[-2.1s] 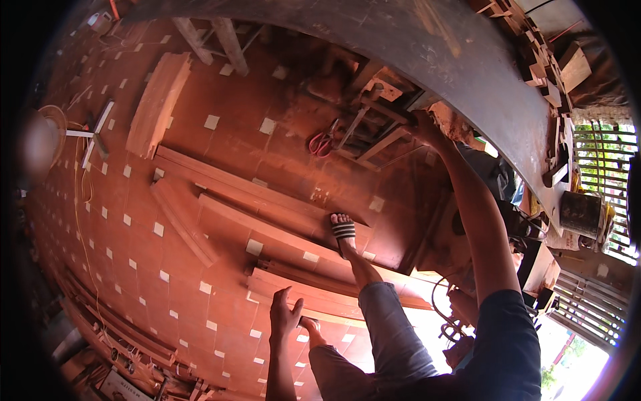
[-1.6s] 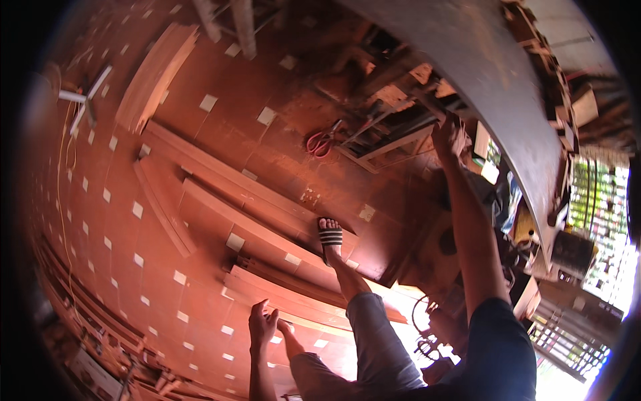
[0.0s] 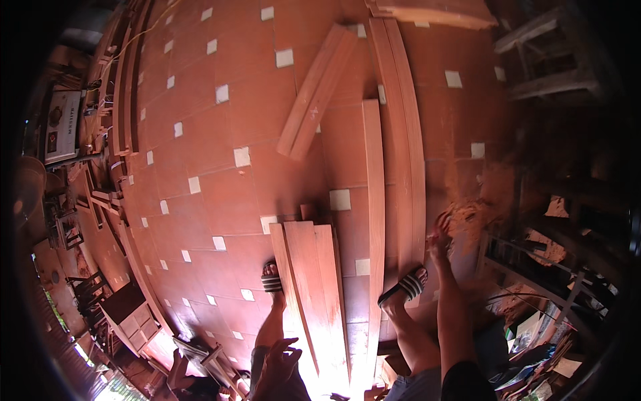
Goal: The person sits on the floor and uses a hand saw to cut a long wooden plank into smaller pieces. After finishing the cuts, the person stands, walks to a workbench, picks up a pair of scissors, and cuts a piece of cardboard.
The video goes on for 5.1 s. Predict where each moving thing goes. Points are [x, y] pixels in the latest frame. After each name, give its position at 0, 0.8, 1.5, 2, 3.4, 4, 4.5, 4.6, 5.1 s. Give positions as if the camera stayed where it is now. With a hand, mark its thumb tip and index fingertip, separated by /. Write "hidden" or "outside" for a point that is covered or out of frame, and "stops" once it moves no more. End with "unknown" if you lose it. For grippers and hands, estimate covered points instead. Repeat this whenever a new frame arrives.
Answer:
red-handled scissors: [439, 237] [39, 205] hidden hidden hidden hidden hidden hidden hidden
left hand: [300, 354]/[297, 343] [69, 199]/[73, 180] unknown
right hand: [440, 228]/[438, 223] [59, 225]/[59, 204] unknown

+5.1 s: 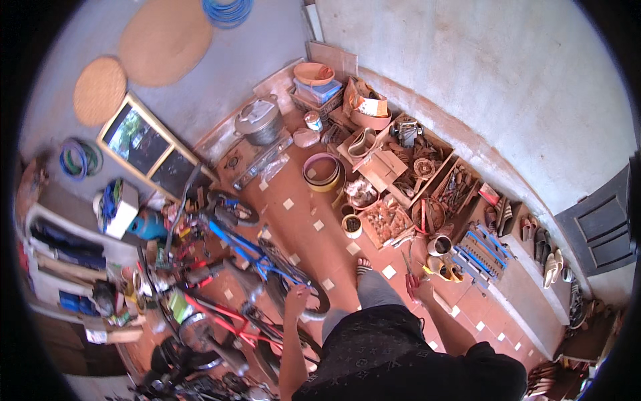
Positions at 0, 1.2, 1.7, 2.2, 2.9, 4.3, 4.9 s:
red-handled scissors: [411, 276] [342, 183] [333, 165] [326, 145] [322, 138] stops
long yellow-backed sandpaper strip: [369, 120] [363, 127] [351, 115] [347, 119] [346, 126] [347, 131] [348, 133]
left hand: [307, 290]/[304, 287] [355, 119]/[350, 122] [320, 119]/[322, 117] [314, 123]/[315, 125] [313, 128]/[314, 131] stops
right hand: [408, 286]/[408, 284] [334, 180]/[339, 186] [327, 163]/[333, 168] [324, 142]/[323, 151] [320, 132]/[317, 146] stops

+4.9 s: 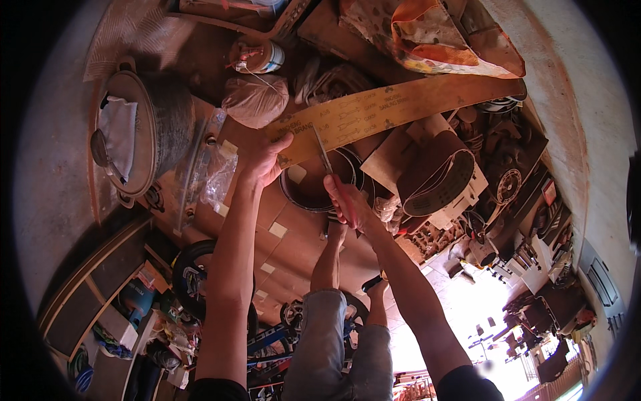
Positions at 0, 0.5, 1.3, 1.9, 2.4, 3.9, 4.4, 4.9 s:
red-handled scissors: [333, 176] [331, 198] [390, 261] [375, 272] [322, 248] [300, 254] [309, 255] [315, 252]
long yellow-backed sandpaper strip: [391, 105] [389, 105] [353, 103] stops
coiled yellow and purple sandpaper strip: [314, 178] [314, 178] [314, 178] [333, 193] [303, 179] [292, 179] [296, 180] [302, 186]
left hand: [288, 132]/[294, 127] [283, 114]/[286, 109] [368, 226]/[359, 217] [317, 231]/[319, 224] [268, 234]/[269, 219] [257, 241]/[259, 234] [265, 243]/[267, 234] [274, 248]/[276, 237]
right hand: [329, 178]/[330, 203] [328, 198]/[323, 216] [387, 266]/[381, 273] [376, 276]/[375, 282] [326, 260]/[330, 257] [298, 266]/[311, 265] [303, 267]/[320, 271] [308, 265]/[319, 263]

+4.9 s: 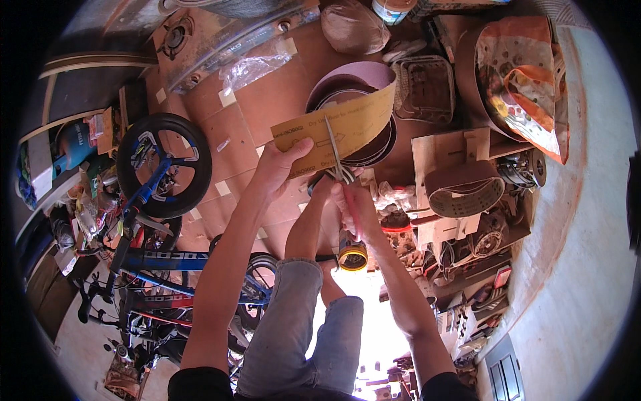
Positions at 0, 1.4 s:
red-handled scissors: [343, 178] [358, 177]
coiled yellow and purple sandpaper strip: [351, 118] [361, 136]
left hand: [311, 143]/[312, 137] [332, 160]/[330, 152]
right hand: [332, 186]/[331, 196] [355, 183]/[343, 202]

